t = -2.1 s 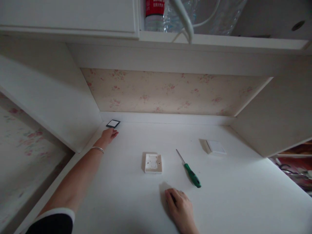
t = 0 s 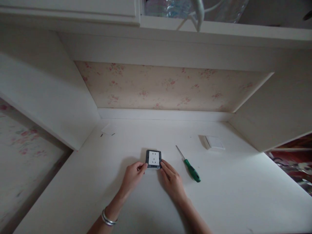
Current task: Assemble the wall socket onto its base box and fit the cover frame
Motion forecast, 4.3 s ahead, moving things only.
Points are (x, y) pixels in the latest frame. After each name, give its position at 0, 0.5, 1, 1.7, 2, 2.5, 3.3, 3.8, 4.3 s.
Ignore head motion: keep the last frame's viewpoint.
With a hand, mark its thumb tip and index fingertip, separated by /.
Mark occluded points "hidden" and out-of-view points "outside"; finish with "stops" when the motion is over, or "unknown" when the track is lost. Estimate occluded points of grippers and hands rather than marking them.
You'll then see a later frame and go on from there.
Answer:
left hand: (147, 165)/(146, 170) (148, 168)/(149, 158) (148, 167)/(148, 158) (147, 165)/(149, 159) (147, 166)/(149, 159) (148, 168)/(149, 159) (148, 168)/(150, 161) stops

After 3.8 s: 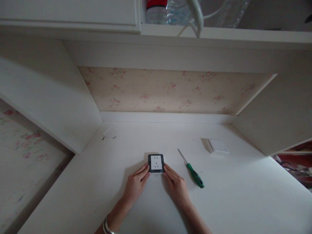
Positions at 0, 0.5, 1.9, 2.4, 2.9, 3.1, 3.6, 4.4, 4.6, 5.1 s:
left hand: (149, 174)/(151, 165) (149, 174)/(151, 166) (150, 176)/(151, 155) (151, 176)/(150, 155) (150, 176)/(150, 154) (150, 176)/(149, 155) (150, 176)/(149, 155) (103, 141)/(100, 141) (105, 140)/(102, 141) (106, 142)/(107, 141)

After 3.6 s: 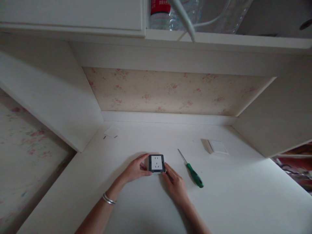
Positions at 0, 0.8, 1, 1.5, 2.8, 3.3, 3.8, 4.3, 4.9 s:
small metal screw: (104, 137) (104, 137) (105, 137) (110, 140) (152, 162) stops
left hand: (150, 175)/(150, 154) (104, 140)/(102, 140) (106, 139)/(104, 140) (108, 141)/(108, 140) (149, 164)/(152, 162) (151, 163)/(153, 162) (151, 163)/(153, 161) (152, 163)/(153, 163) (151, 163)/(153, 163)

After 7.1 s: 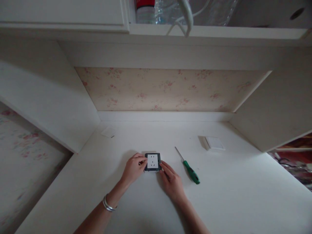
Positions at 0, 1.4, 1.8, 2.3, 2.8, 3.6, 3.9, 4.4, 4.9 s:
left hand: (146, 161)/(149, 161) (146, 160)/(148, 160) (146, 161)/(149, 161) (146, 160)/(148, 161) (146, 160)/(148, 161) (148, 160)/(149, 158) (146, 160)/(146, 155) stops

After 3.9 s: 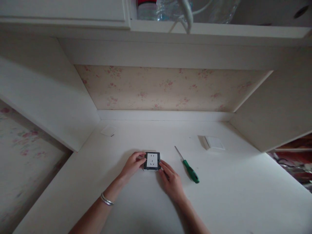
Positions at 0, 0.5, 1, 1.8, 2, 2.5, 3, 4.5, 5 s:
green-handled screwdriver: (187, 166) (187, 166) (187, 166) (185, 163) (190, 152) (157, 148) (147, 149) (141, 154) (144, 152)
left hand: (146, 158)/(146, 153) (146, 158)/(148, 152) (146, 158)/(148, 153) (148, 172)/(148, 153) stops
right hand: (162, 171)/(158, 163) (162, 171)/(159, 163) (162, 171)/(159, 163) (189, 170)/(189, 162) (192, 160)/(195, 153) (161, 140)/(162, 131) (148, 144)/(147, 136) (137, 150)/(139, 145) (142, 152)/(143, 143)

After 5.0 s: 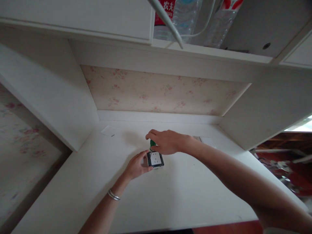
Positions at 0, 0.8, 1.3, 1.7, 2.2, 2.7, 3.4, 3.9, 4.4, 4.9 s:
right hand: (150, 147)/(149, 140) (145, 149)/(146, 141) (147, 147)/(148, 139) (146, 150)/(145, 141) (147, 148)/(148, 138) (148, 148)/(150, 139) (148, 149)/(146, 139) (148, 145)/(148, 139) (147, 148)/(145, 142) (144, 148)/(144, 139)

